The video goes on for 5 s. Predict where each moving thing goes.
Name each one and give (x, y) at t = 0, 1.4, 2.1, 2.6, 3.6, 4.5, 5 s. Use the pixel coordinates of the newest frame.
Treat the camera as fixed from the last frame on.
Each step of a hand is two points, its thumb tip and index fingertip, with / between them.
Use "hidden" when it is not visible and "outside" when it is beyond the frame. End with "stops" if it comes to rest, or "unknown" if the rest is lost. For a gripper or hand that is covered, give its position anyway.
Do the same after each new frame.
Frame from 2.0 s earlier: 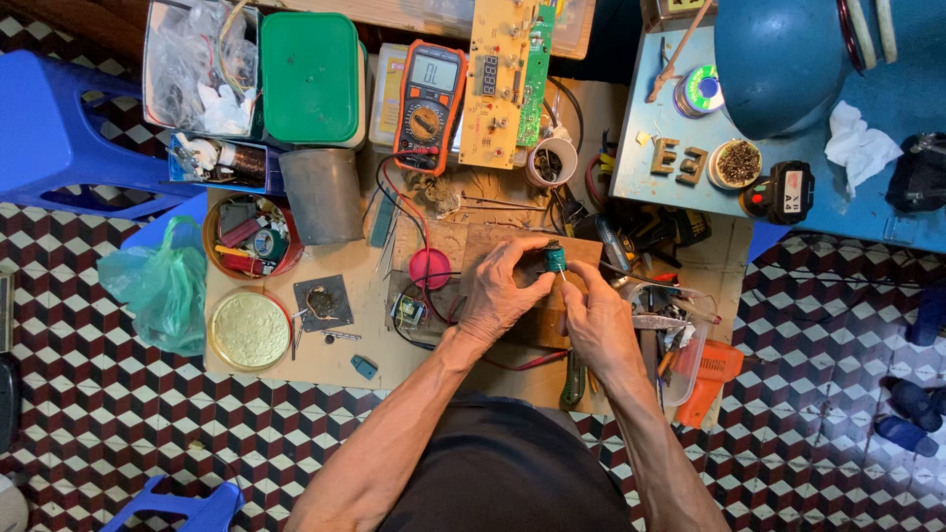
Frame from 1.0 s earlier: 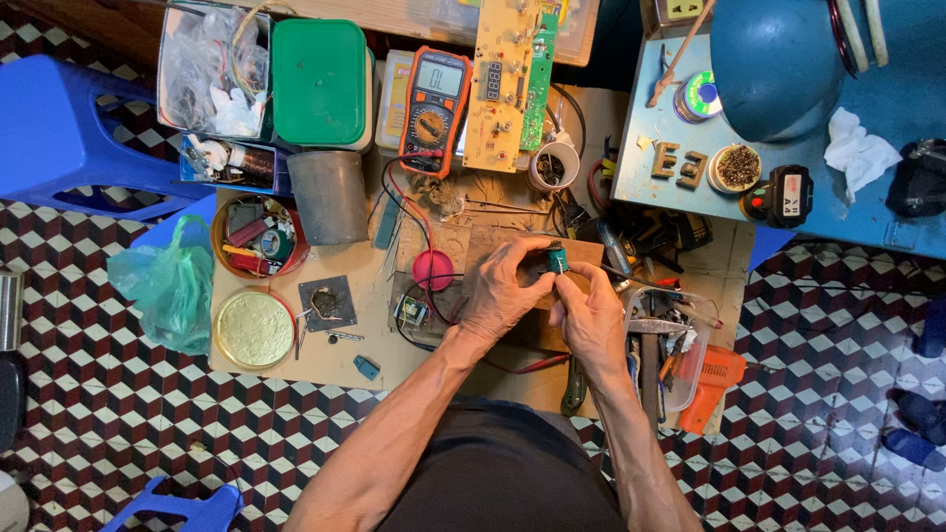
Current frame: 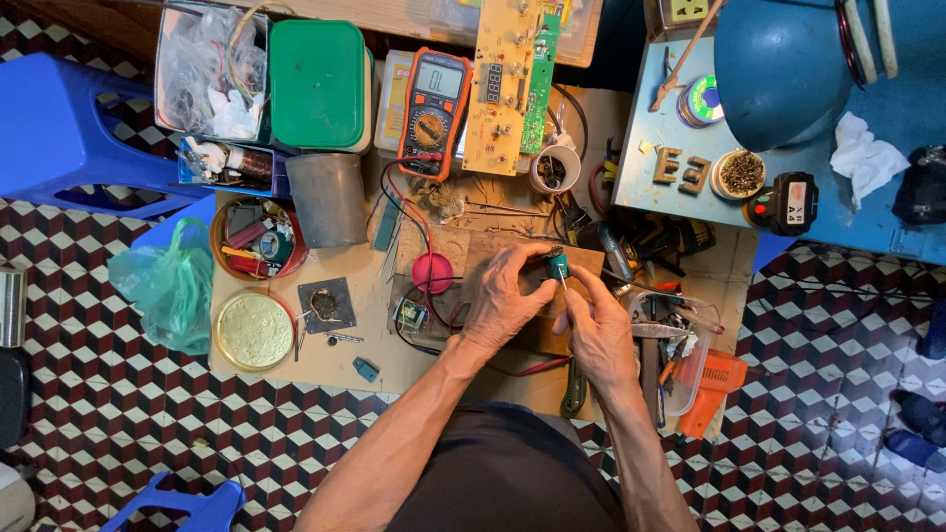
thin metal pick tool: (566, 290) (560, 277) (561, 275) (563, 279) (561, 277) (559, 275) (590, 278)
right hand: (569, 294)/(567, 267) (560, 287)/(566, 270) (560, 280)/(568, 265) (565, 290)/(567, 267) (561, 284)/(569, 269) (558, 282)/(568, 272) (590, 287)/(581, 279)

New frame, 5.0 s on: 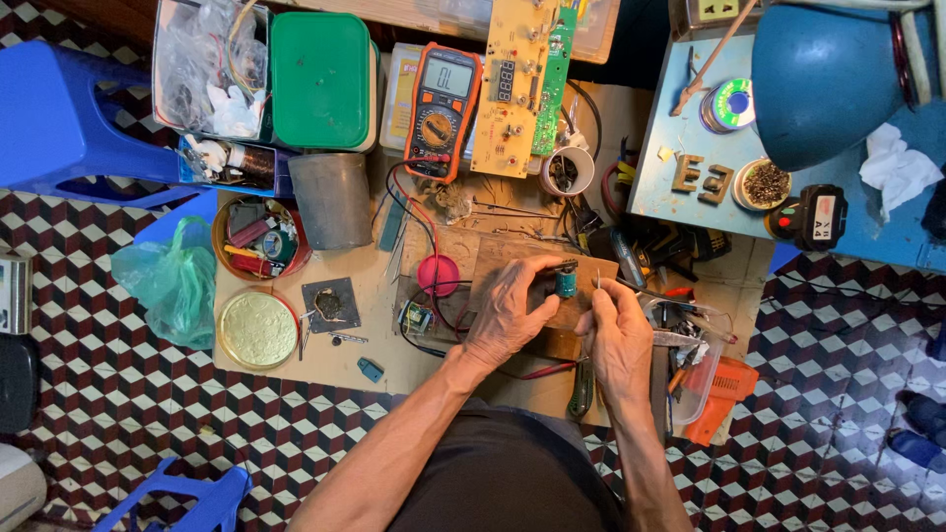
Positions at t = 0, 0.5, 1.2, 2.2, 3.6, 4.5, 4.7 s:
small teal-wrapped transformer coil: (566, 282) (567, 293) (569, 290) (608, 249) (606, 236) (575, 261) (572, 260)
thin metal pick tool: (599, 282) (590, 305) (594, 290) (667, 241) (650, 228) (631, 236) (632, 237)
left hand: (553, 299)/(554, 260) (554, 309)/(559, 275) (562, 307)/(560, 269) (598, 259)/(599, 234) (603, 248)/(594, 221) (560, 262)/(578, 245) (558, 272)/(574, 248)
right hand: (599, 292)/(590, 282) (569, 311)/(578, 292) (591, 296)/(579, 291) (645, 245)/(628, 272) (631, 241)/(608, 238) (602, 241)/(592, 243) (608, 238)/(594, 242)

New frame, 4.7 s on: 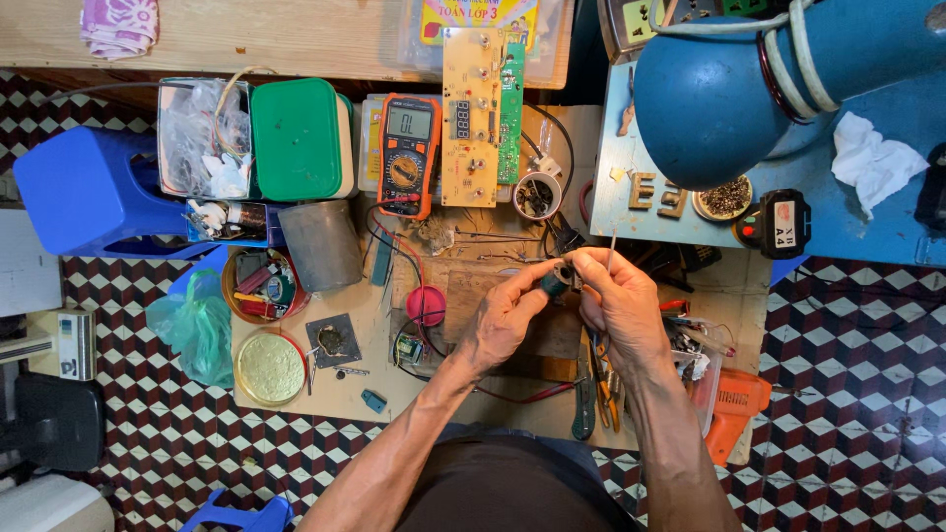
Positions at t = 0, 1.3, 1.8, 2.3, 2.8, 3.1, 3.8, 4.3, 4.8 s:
small teal-wrapped transformer coil: (556, 281) (537, 303) (537, 301) stops
thin metal pick tool: (610, 254) (551, 316) (553, 318) (552, 312) (553, 311) (561, 325) (560, 328) (555, 308) (555, 309)
left hand: (544, 294)/(560, 268) (540, 319)/(531, 288) (541, 317)/(531, 287) (540, 313)/(532, 286) stops
right hand: (586, 257)/(574, 262) (557, 328)/(549, 304) (559, 328)/(548, 305) (554, 317)/(549, 302) (551, 313)/(551, 302) (563, 335)/(566, 315) (567, 328)/(562, 321) (562, 329)/(558, 316) (559, 320)/(555, 311)

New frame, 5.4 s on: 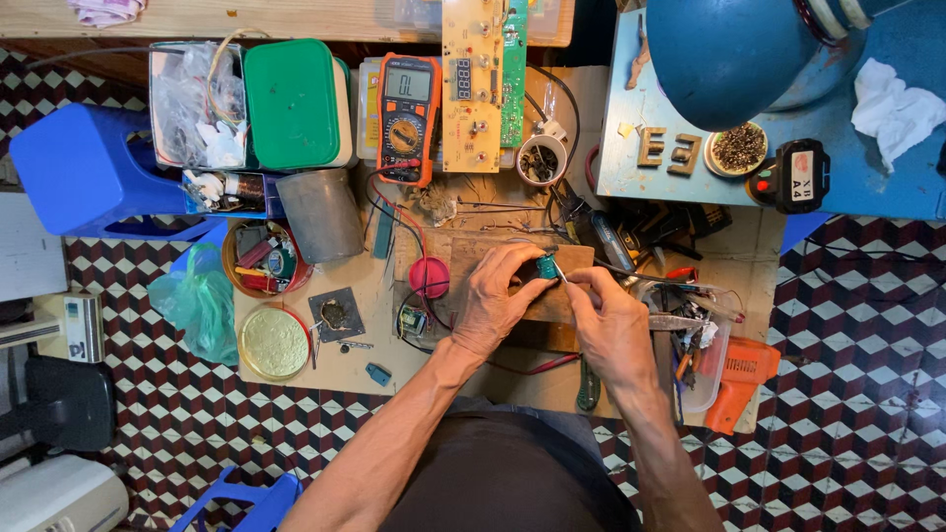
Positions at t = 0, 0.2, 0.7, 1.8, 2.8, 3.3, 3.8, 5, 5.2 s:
right hand: (572, 286)/(569, 281) (564, 289)/(565, 284) (562, 290)/(561, 268) (563, 285)/(556, 279) (564, 286)/(568, 276) (564, 281)/(573, 281) (565, 271)/(552, 268) (559, 279)/(553, 254) (560, 284)/(555, 257)

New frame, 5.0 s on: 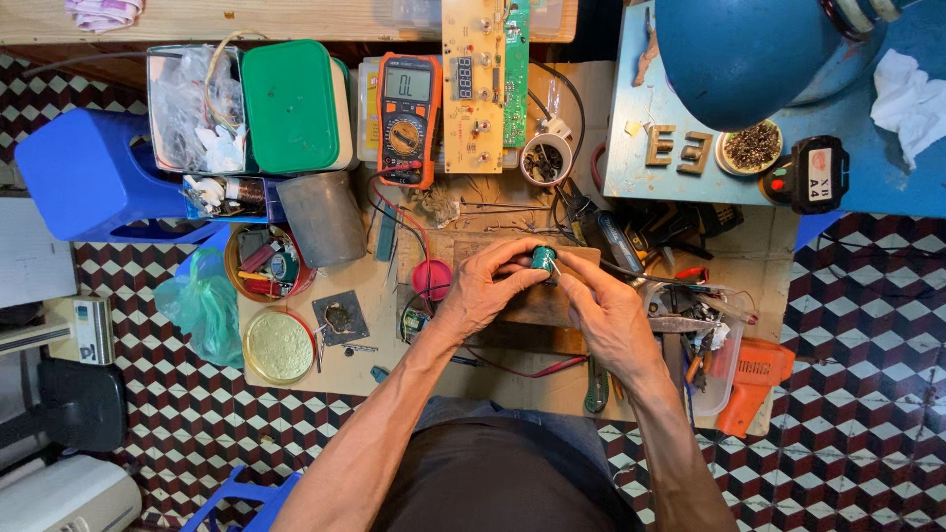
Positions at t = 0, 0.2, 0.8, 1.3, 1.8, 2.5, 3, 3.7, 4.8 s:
small teal-wrapped transformer coil: (542, 259) (543, 261) (544, 263) (554, 257) (560, 264) (548, 277) (551, 289) (566, 291) (567, 281)
thin metal pick tool: (556, 270) (559, 273) (558, 275) (567, 269) (574, 272) (569, 283) (589, 268) (587, 277) (609, 270)
left hand: (540, 276)/(541, 244) (539, 280)/(542, 247) (539, 279)/(546, 246) (534, 250)/(547, 246) (550, 248)/(554, 251) (534, 249)/(552, 255) (536, 256)/(553, 270) (560, 267)/(570, 284) (552, 260)/(578, 252)
right hand: (565, 280)/(559, 255) (566, 285)/(561, 257) (563, 284)/(560, 265) (571, 288)/(580, 242) (580, 285)/(572, 258) (579, 296)/(568, 273) (565, 288)/(559, 277) (582, 285)/(586, 279) (594, 266)/(593, 271)

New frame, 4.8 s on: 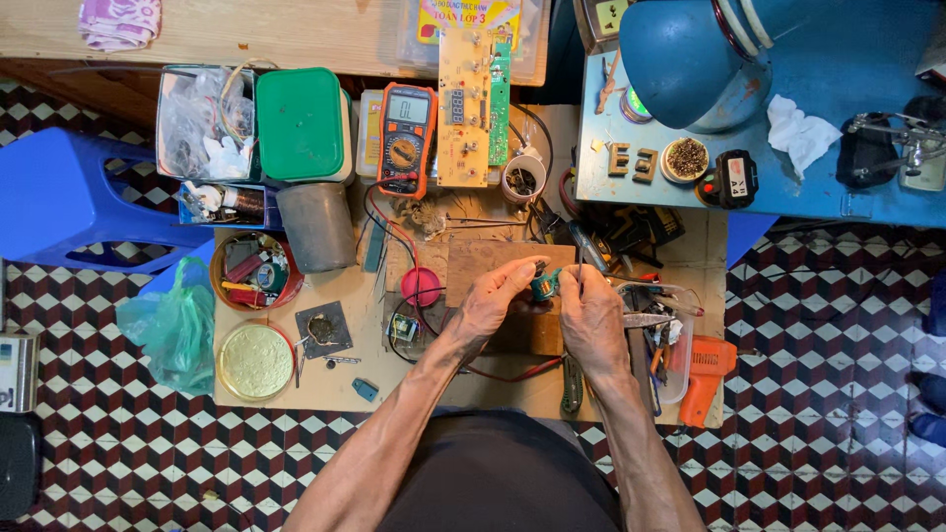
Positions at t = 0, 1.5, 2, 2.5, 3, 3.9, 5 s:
small teal-wrapped transformer coil: (542, 287) (526, 293) (534, 268) (520, 251) (533, 228) (540, 236) (544, 242)
thin metal pick tool: (579, 275) (680, 247) (599, 271) (575, 239) (579, 232) (578, 240) (581, 241)
scrap of teal tape: (554, 275) (651, 254) (578, 283) (551, 250) hidden hidden hidden
left hand: (530, 266)/(551, 262) (519, 281)/(536, 262) (515, 256)/(527, 241) (507, 241)/(505, 230) (515, 226)/(508, 220) (524, 233)/(532, 222) (539, 248)/(530, 224)
right hand: (567, 271)/(565, 278) (645, 253)/(638, 258) (582, 284)/(576, 276) (558, 256)/(557, 255) (554, 242)/(544, 239) (582, 253)/(568, 237) (555, 254)/(551, 240)

